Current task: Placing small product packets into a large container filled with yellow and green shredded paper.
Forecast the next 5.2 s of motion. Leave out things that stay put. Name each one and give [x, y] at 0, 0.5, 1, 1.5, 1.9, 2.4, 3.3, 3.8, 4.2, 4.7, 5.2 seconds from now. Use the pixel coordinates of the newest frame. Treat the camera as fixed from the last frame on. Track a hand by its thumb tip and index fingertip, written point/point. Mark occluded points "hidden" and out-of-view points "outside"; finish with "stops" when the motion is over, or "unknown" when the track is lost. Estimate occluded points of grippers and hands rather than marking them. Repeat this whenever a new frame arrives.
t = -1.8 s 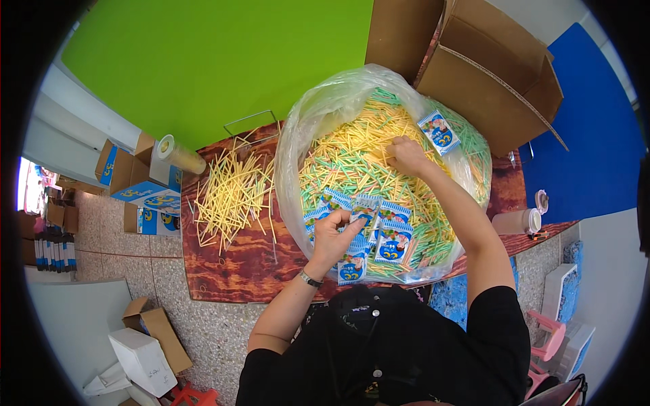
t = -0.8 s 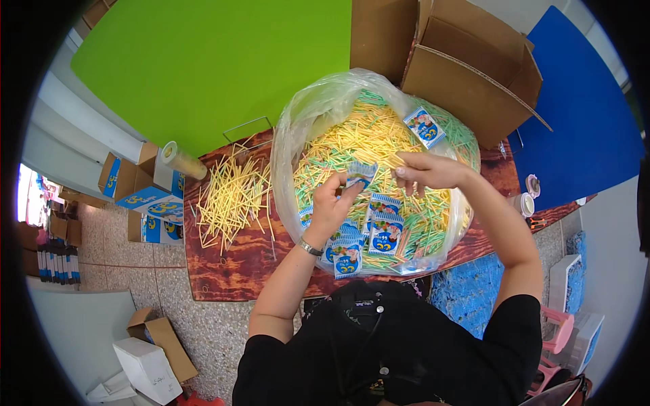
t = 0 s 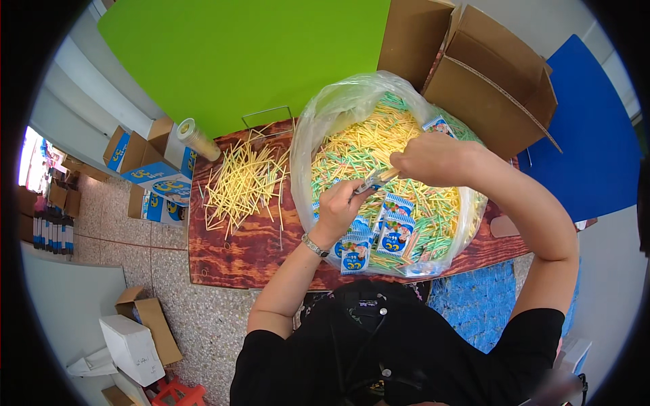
blue printed candy packet: [370, 184] [370, 192] [355, 250] [356, 235] [357, 236] [356, 250] stops
blue printed candy packet: [395, 235] [395, 235] [395, 235] [394, 237] [408, 227] [382, 214] [354, 188] [353, 184] [376, 152] [389, 162] [378, 169]
bunch of yellow candy sticks: [387, 175] [373, 184] hidden hidden hidden hidden hidden hidden hidden hidden hidden
bunch of yellow candy sticks: hidden hidden hidden hidden hidden hidden hidden [396, 147] [406, 162] [408, 162] [421, 155]
left hand: [369, 191]/[362, 184] [371, 204]/[363, 189] [357, 265]/[356, 244] [358, 254]/[362, 241] [360, 255]/[364, 241] [381, 225]/[376, 226] [352, 201]/[347, 201] [352, 197]/[346, 198] [373, 164]/[374, 156] [381, 171]/[384, 166] [369, 181]/[364, 180]
right hand: [407, 173]/[410, 165] [397, 193]/[381, 159] [368, 253]/[367, 242] [406, 230]/[412, 216] [418, 222]/[418, 217] [391, 214]/[391, 207] [386, 160]/[391, 152] [394, 150]/[399, 147] [404, 162]/[406, 173] [407, 159]/[401, 171] [419, 162]/[408, 164]

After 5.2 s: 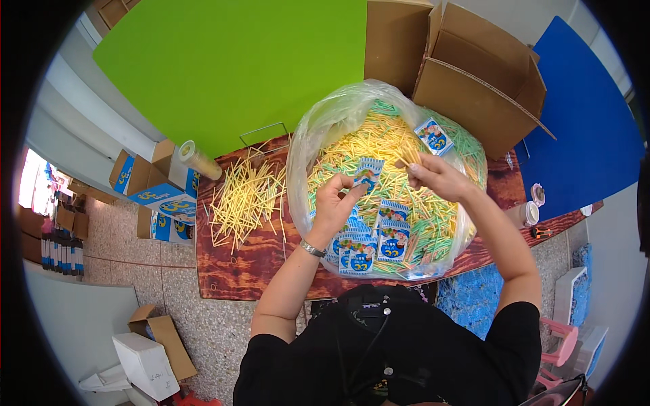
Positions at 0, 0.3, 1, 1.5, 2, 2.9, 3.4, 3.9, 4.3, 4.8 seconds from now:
blue printed candy packet: [368, 176] [371, 179] [367, 190] [361, 225] [357, 254] [365, 257] stops
blue printed candy packet: [393, 243] [393, 243] [393, 243] [393, 243] [390, 242] [379, 219] [366, 209] [361, 205] [358, 205] [363, 194]
bunch of yellow candy sticks: [409, 158] [392, 168] [375, 183] hidden hidden hidden hidden hidden hidden hidden
bunch of yellow candy sticks: hidden hidden hidden hidden hidden hidden hidden [380, 162] [394, 138] [389, 161]
left hand: [362, 188]/[357, 188] [363, 191]/[354, 190] [363, 195]/[358, 189] [359, 239]/[350, 216] [358, 272]/[362, 265] [383, 226]/[381, 227] [365, 213]/[353, 222] [361, 213]/[351, 220] [358, 212]/[348, 222] [363, 206]/[353, 202]
right hand: [408, 165]/[398, 168] [404, 176]/[411, 168] [397, 176]/[400, 175] [373, 227]/[369, 212] [398, 230]/[400, 220] [390, 216]/[392, 208] [380, 167]/[386, 162] [380, 165]/[382, 160] [389, 147]/[390, 149] [392, 169]/[396, 169]

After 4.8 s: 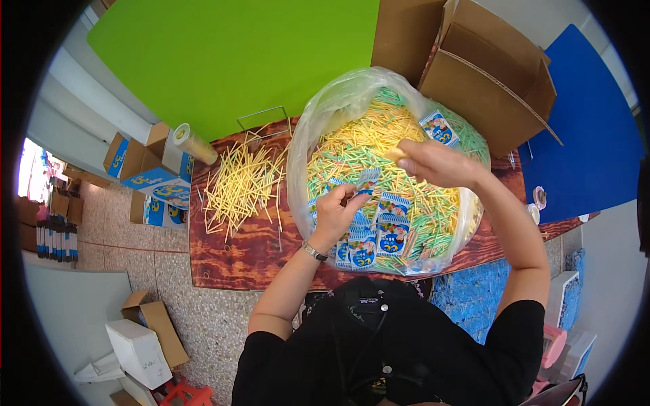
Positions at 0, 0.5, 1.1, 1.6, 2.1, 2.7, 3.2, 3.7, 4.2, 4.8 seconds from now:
blue printed candy packet: [366, 186] [365, 189] [366, 187] [355, 206] [351, 247] [352, 268] stops
blue printed candy packet: [392, 236] [392, 236] [392, 236] [392, 236] [391, 237] [402, 233] [393, 221] [373, 201] [362, 200] [364, 202]
bunch of yellow candy sticks: [396, 154] [378, 179] hidden hidden hidden hidden hidden hidden hidden hidden
left hand: [365, 198]/[355, 194] [368, 196]/[360, 187] [369, 193]/[362, 187] [348, 203]/[350, 199] [352, 252]/[342, 243] [370, 234]/[364, 216] [391, 230]/[389, 215] [369, 211]/[363, 214] [359, 207]/[352, 214] [361, 205]/[357, 210]
right hand: [399, 162]/[403, 163] [393, 179]/[397, 171] [392, 175]/[381, 166] [369, 208]/[353, 182] [395, 225]/[402, 212] [412, 216]/[412, 207] [408, 220]/[408, 212] [388, 186]/[383, 179] [395, 147]/[399, 135] [395, 144]/[396, 136]

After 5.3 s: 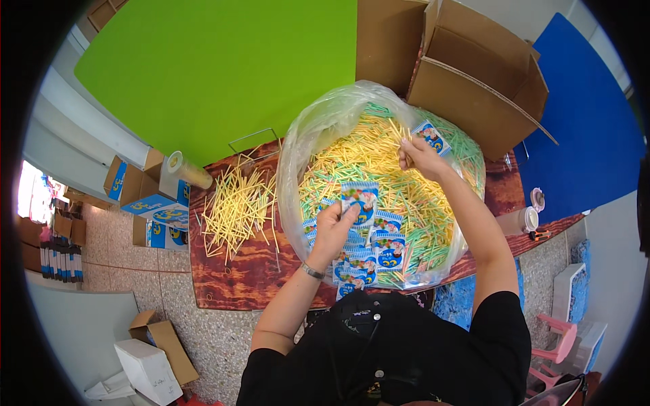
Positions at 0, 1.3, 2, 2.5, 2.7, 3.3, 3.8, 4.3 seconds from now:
blue printed candy packet: [359, 203] [360, 196] [359, 209] [353, 209] [351, 212] [358, 209] [366, 259] [364, 273]
bunch of yellow candy sticks: [402, 137] [407, 169] [380, 199] [375, 198] [374, 199] hidden hidden hidden
left hand: [357, 209]/[360, 211] [358, 197]/[355, 200] [366, 217]/[352, 219] [356, 217]/[344, 212] [354, 218]/[344, 213] [357, 218]/[353, 212] [335, 263]/[331, 258] [347, 283]/[342, 278]
right hand: [401, 141]/[400, 150] [400, 177]/[399, 185] [377, 210]/[373, 198] [383, 217]/[359, 179] [383, 217]/[358, 177] [370, 200]/[347, 147] [372, 257]/[357, 232] [376, 268]/[371, 252]

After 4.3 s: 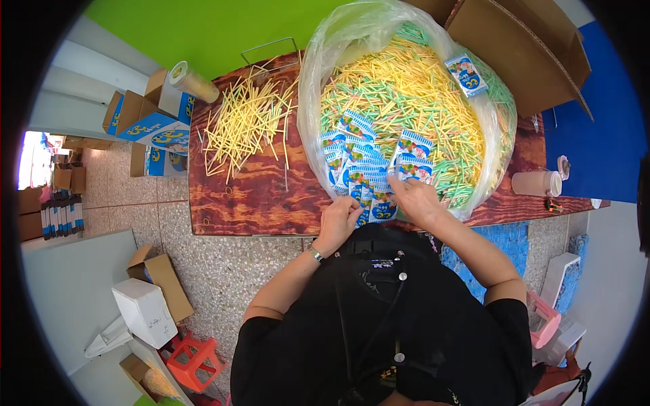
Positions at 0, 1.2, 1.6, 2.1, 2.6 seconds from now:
blue printed candy packet: [360, 208] [365, 197] [365, 193] [363, 197] [362, 201]
blue printed candy packet: [383, 201] [367, 184] [367, 183] [368, 191] [365, 193]
left hand: [360, 211]/[355, 205] [368, 203]/[353, 188] [367, 203]/[347, 178] [364, 209]/[355, 184] [363, 208]/[357, 187]
right hand: [395, 198]/[392, 178] [376, 173]/[374, 162] [373, 165]/[366, 152] [362, 178]/[358, 169] [374, 199]/[365, 179]

